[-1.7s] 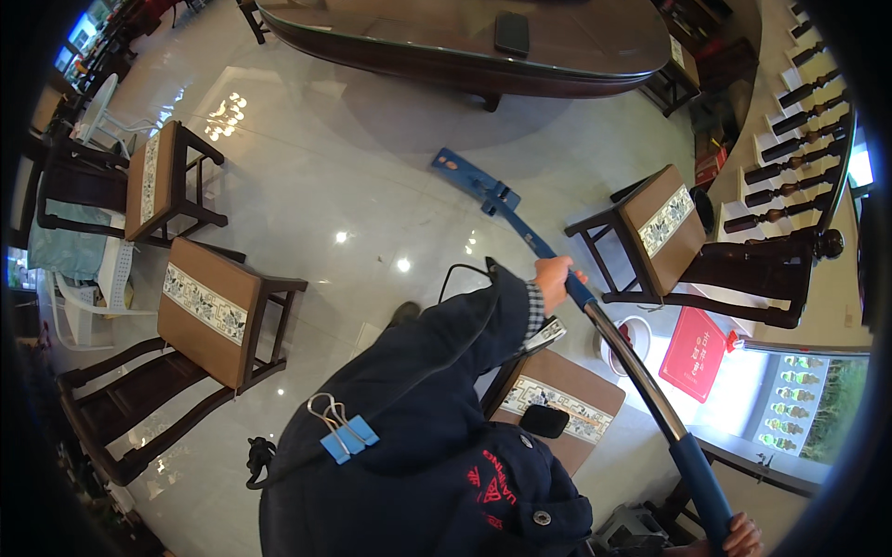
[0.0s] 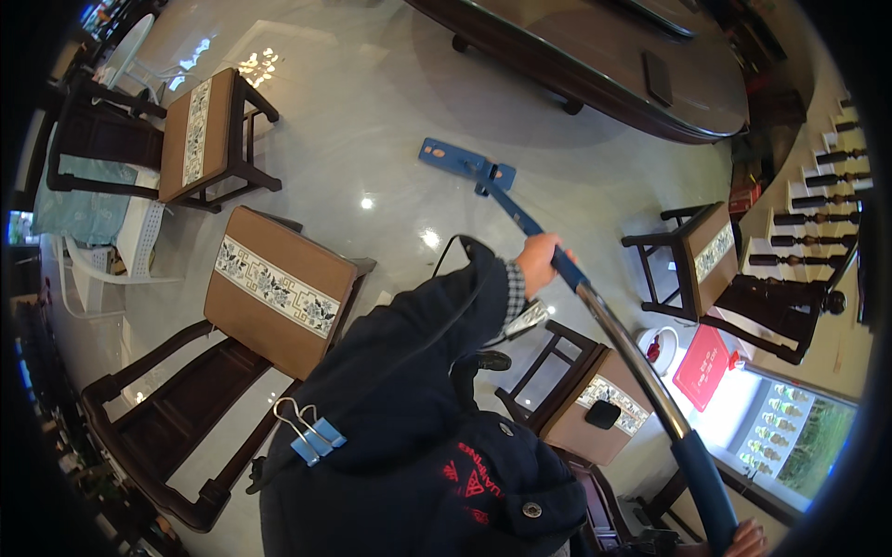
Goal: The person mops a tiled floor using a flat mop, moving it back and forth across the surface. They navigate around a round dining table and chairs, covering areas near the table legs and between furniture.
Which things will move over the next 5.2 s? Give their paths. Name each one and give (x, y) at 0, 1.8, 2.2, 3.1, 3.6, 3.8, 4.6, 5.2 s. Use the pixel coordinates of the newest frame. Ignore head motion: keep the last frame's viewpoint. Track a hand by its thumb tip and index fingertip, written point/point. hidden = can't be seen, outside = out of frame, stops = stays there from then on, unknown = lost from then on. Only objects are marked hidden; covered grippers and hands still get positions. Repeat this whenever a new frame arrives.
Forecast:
blue flat mop with steel pole: (584, 291) (621, 391) (606, 348) (601, 392) (591, 272) (560, 252) (397, 266) (414, 294)
left hand: (559, 240)/(555, 241) (604, 317)/(597, 314) (597, 285)/(591, 283) (596, 363)/(595, 361) (584, 225)/(576, 222) (560, 214)/(553, 210) (407, 206)/(409, 209) (414, 228)/(428, 234)

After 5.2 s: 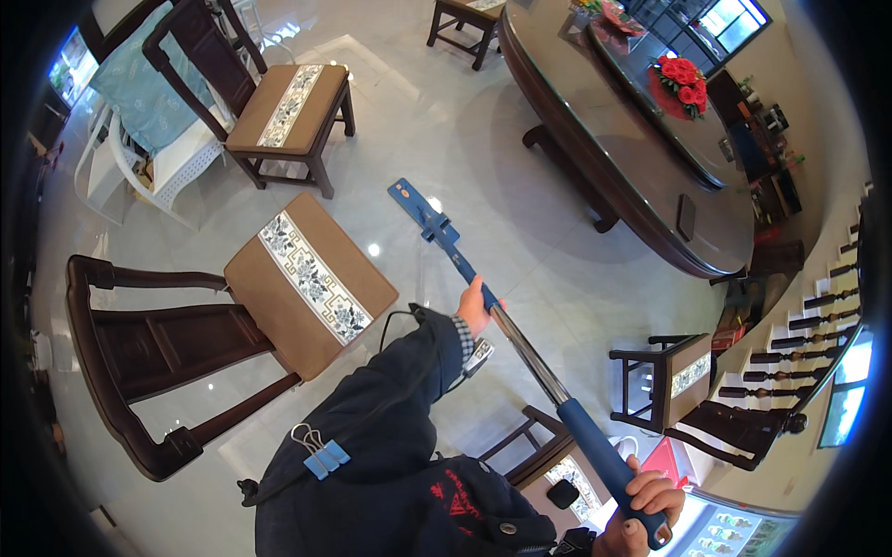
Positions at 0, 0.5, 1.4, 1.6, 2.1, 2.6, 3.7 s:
blue flat mop with steel pole: (502, 317) (523, 437) (548, 463) (554, 464) (572, 479) (559, 475) (558, 339)
left hand: (478, 277)/(485, 286) (447, 385)/(448, 393) (436, 390)/(435, 388) (439, 392)/(438, 391) (436, 399)/(434, 401) (437, 404)/(435, 404) (436, 350)/(437, 353)
right hand: (628, 527)/(650, 508) (556, 556)/(571, 550) (559, 549)/(576, 543) (558, 550)/(577, 544) (557, 553)/(573, 549) (560, 548)/(577, 545) (673, 490)/(672, 488)

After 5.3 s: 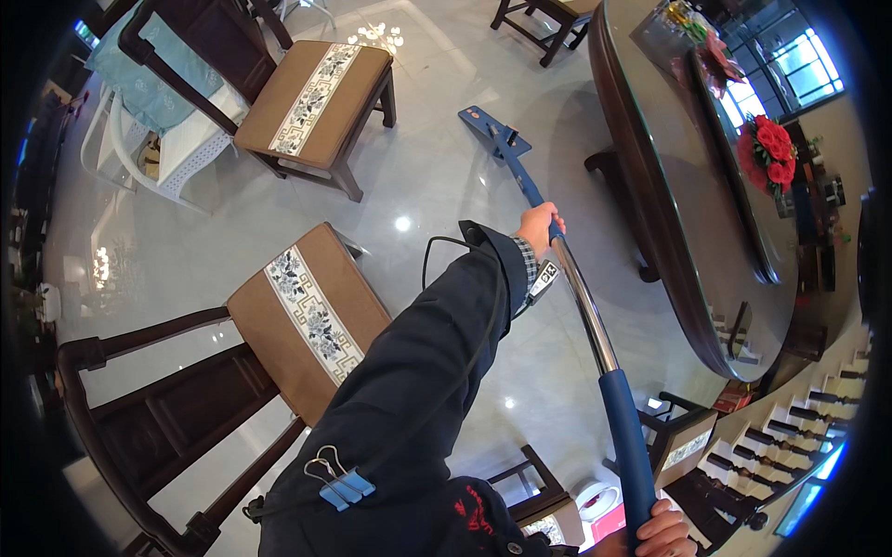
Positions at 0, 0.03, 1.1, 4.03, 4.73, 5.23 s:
blue flat mop with steel pole: (564, 255) (561, 249) (549, 279) (611, 502) (624, 469) (576, 539)
left hand: (555, 208)/(555, 212) (553, 206)/(553, 210) (521, 225)/(521, 232) (612, 477)/(609, 477) (618, 411)/(613, 412) (581, 517)/(577, 525)
right hand: (682, 544)/(660, 551) (681, 539)/(660, 546) (725, 529)/(710, 527) unknown

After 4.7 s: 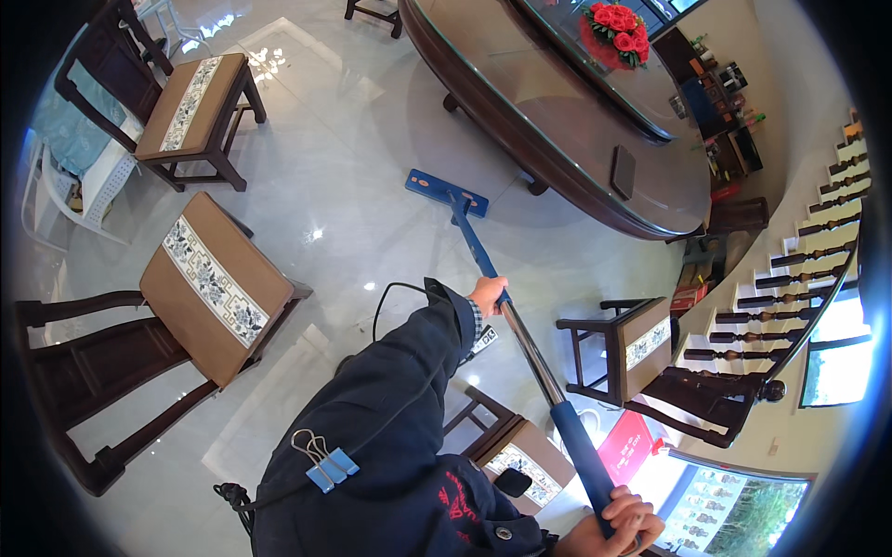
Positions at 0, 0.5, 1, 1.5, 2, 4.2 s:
blue flat mop with steel pole: (510, 313) (518, 440) (551, 416) (515, 373) (559, 396) (515, 338)
left hand: (508, 282)/(505, 288) (507, 407)/(510, 422) (541, 372)/(541, 380) (516, 338)/(513, 344) (547, 361)/(543, 368) (507, 306)/(512, 311)

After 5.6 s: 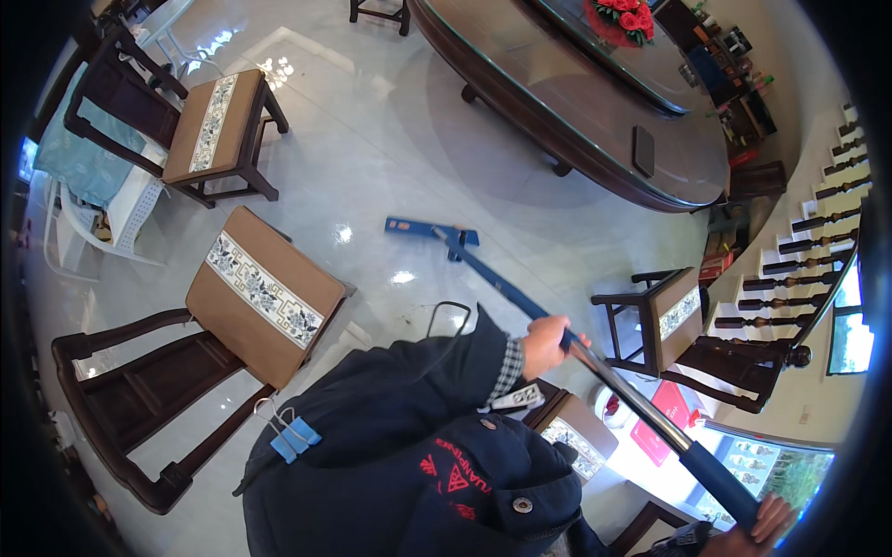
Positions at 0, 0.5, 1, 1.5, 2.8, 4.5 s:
blue flat mop with steel pole: (581, 352) (553, 280) (564, 350) (547, 355) (553, 489) (608, 465)
left hand: (567, 322)/(568, 325) (547, 249)/(544, 251) (551, 319)/(547, 326) (530, 310)/(515, 310) (539, 424)/(533, 426) (567, 414)/(562, 417)

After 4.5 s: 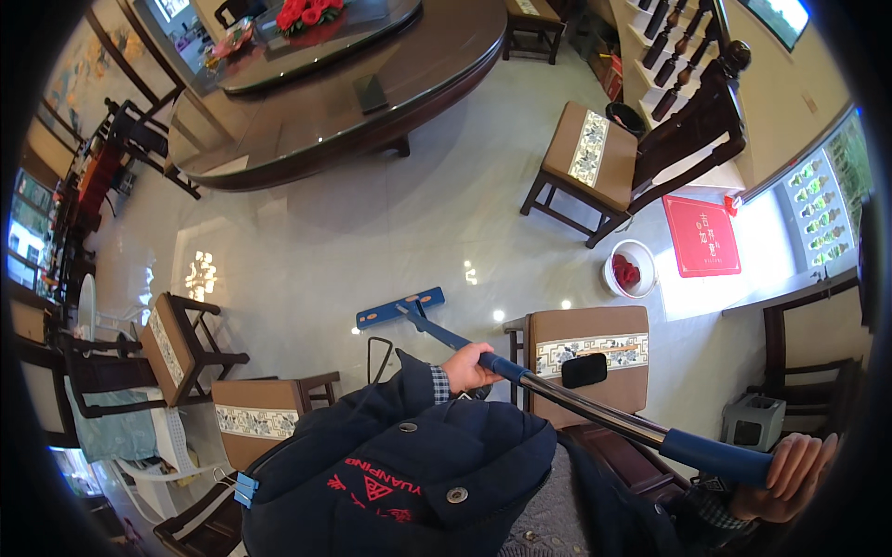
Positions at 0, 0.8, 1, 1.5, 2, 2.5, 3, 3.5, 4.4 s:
blue flat mop with steel pole: (528, 380) (563, 253) (557, 200) (568, 137) (599, 83) (593, 49) (579, 18) (576, 13) (586, 11)
left hand: (490, 349)/(492, 354) (520, 249)/(520, 254) (521, 216)/(523, 220) (537, 164)/(539, 172) (563, 112)/(566, 121) (564, 84)/(564, 87) (564, 53)/(564, 58) (560, 51)/(560, 55) (567, 42)/(566, 45)

